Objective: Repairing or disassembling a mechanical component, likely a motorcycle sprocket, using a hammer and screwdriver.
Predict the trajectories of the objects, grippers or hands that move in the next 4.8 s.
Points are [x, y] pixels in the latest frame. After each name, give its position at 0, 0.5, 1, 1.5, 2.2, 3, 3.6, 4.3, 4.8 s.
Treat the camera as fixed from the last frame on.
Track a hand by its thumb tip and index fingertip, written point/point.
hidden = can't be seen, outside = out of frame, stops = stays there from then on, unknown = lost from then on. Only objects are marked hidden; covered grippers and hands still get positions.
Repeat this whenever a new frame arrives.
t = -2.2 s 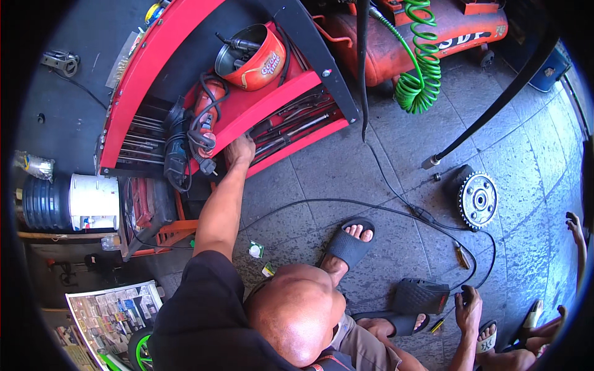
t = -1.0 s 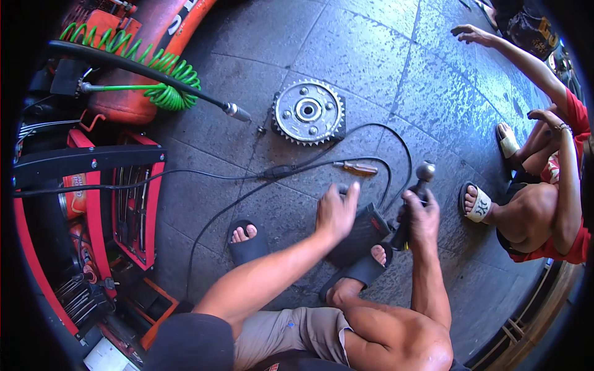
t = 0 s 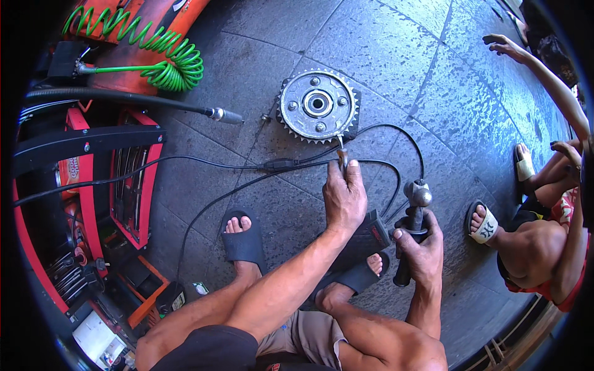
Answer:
ball-peen hammer with black handle: [414, 225] [418, 211] [383, 153] [378, 151] [374, 155] [374, 154] [373, 145] [372, 153] [397, 149]
short brown-handled chisel: [343, 158] [344, 155] [340, 158] [337, 158] [336, 159] [334, 158] [328, 153] [326, 156] [316, 166]
left hand: [354, 159]/[348, 169] [346, 154]/[350, 165] [346, 158]/[341, 159] [344, 157]/[330, 150] [346, 159]/[300, 146] [341, 159]/[298, 143] [334, 156]/[291, 136] [334, 157]/[286, 139] [323, 165]/[291, 145]
right hand: [397, 230]/[406, 217] [398, 228]/[415, 197] [377, 178]/[388, 135] [370, 177]/[383, 135] [369, 181]/[379, 137] [366, 179]/[379, 140] [362, 172]/[377, 130] [362, 175]/[378, 138] [379, 160]/[401, 139]

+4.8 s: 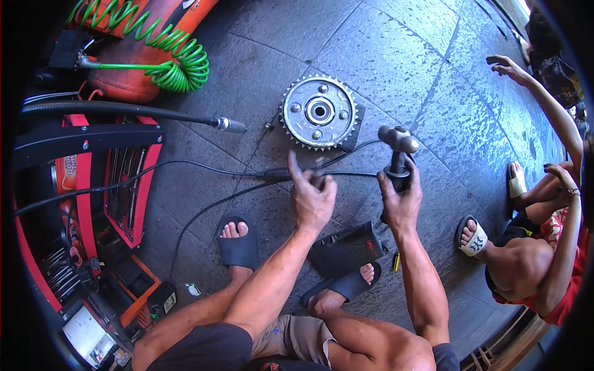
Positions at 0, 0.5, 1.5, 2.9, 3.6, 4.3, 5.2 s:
ball-peen hammer with black handle: [397, 164] [373, 111] [464, 204] [451, 197] [448, 189] [450, 197] [447, 191]
short brown-handled chisel: [317, 176] [265, 117] [410, 172] [424, 174] [422, 175] [424, 175] [417, 174]
metal sprocket with hub: [319, 111] [334, 116] [452, 138] stops
left hand: [324, 176]/[293, 154] [291, 107]/[288, 110] [412, 174]/[405, 174] [426, 172]/[422, 185] [425, 172]/[421, 182] [426, 175]/[423, 185] [417, 172]/[413, 182]
right hand: [379, 174]/[401, 154] [361, 116]/[377, 109] [455, 200]/[462, 198] [434, 202]/[455, 192] [433, 195]/[453, 185] [436, 200]/[452, 193] [433, 197]/[451, 188]

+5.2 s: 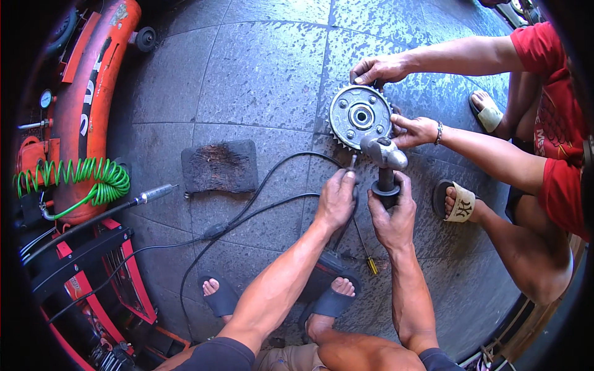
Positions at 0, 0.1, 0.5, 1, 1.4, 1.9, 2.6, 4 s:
ball-peen hammer with black handle: [386, 178] [389, 179] [387, 179] [369, 153] [361, 152] [401, 217] [402, 224] [402, 224]
short brown-handled chisel: [351, 170] [337, 166] [328, 151] [329, 146] [324, 147] [333, 145] [301, 177] [293, 250]
left hand: [348, 169]/[353, 180] [338, 167]/[342, 178] [328, 148]/[329, 163] [330, 145]/[323, 157] [330, 144]/[326, 154] [330, 144]/[326, 157] [309, 180]/[305, 186] [248, 300]/[239, 297]
right hand: [371, 193]/[390, 172] [373, 193]/[391, 173] [372, 194]/[389, 173] [356, 175]/[371, 149] [358, 170]/[370, 146] [386, 228]/[399, 211] [397, 237]/[418, 223] [364, 258]/[372, 248]

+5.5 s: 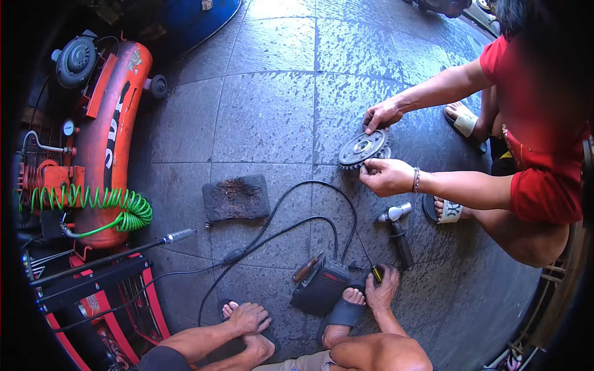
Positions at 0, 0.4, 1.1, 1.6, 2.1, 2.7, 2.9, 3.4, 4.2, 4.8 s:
yellow and black screwdriver: [374, 268] [372, 269] [372, 267] [371, 267] [369, 268] [369, 268] [369, 268] [368, 257] [355, 284] [362, 300]
left hand: [270, 322]/[262, 317] [270, 321]/[262, 316] [267, 318]/[260, 315] [277, 301]/[271, 299] [338, 276]/[332, 260] [234, 319]/[228, 315] [225, 340]/[218, 335] [234, 343]/[229, 339] [318, 289]/[310, 282] [305, 313]/[295, 310]
right hand: [370, 275]/[380, 264] [369, 273]/[377, 263] [367, 269]/[373, 260] [359, 264]/[368, 257] [320, 240]/[323, 238] [306, 297]/[308, 288] [317, 302]/[321, 300] [360, 260]/[363, 258] [362, 292]/[364, 280] [376, 299]/[372, 296]

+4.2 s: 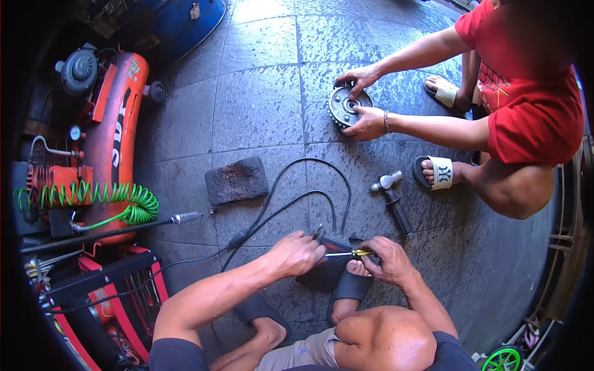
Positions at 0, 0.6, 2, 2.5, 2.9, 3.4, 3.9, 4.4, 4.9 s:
short brown-handled chisel: [316, 237] [316, 237] [217, 293] [159, 333] [167, 326] [161, 325] hidden hidden hidden
yellow and black screwdriver: [356, 253] [365, 269] [247, 262] [166, 306] [167, 287] [186, 296] [181, 299] hidden hidden
left hand: [321, 262]/[313, 256] [310, 288]/[300, 285] [232, 303]/[215, 285] [172, 342]/[158, 320] [175, 331]/[170, 319] [167, 325]/[162, 319] [164, 288]/[172, 289] [183, 302]/[174, 305] [200, 303]/[190, 304]
right hand: [364, 260]/[364, 248] [379, 267]/[375, 266] [250, 270]/[260, 264] [164, 306]/[178, 300] [173, 296]/[182, 287] [189, 305]/[195, 291] [186, 305]/[189, 293] unknown

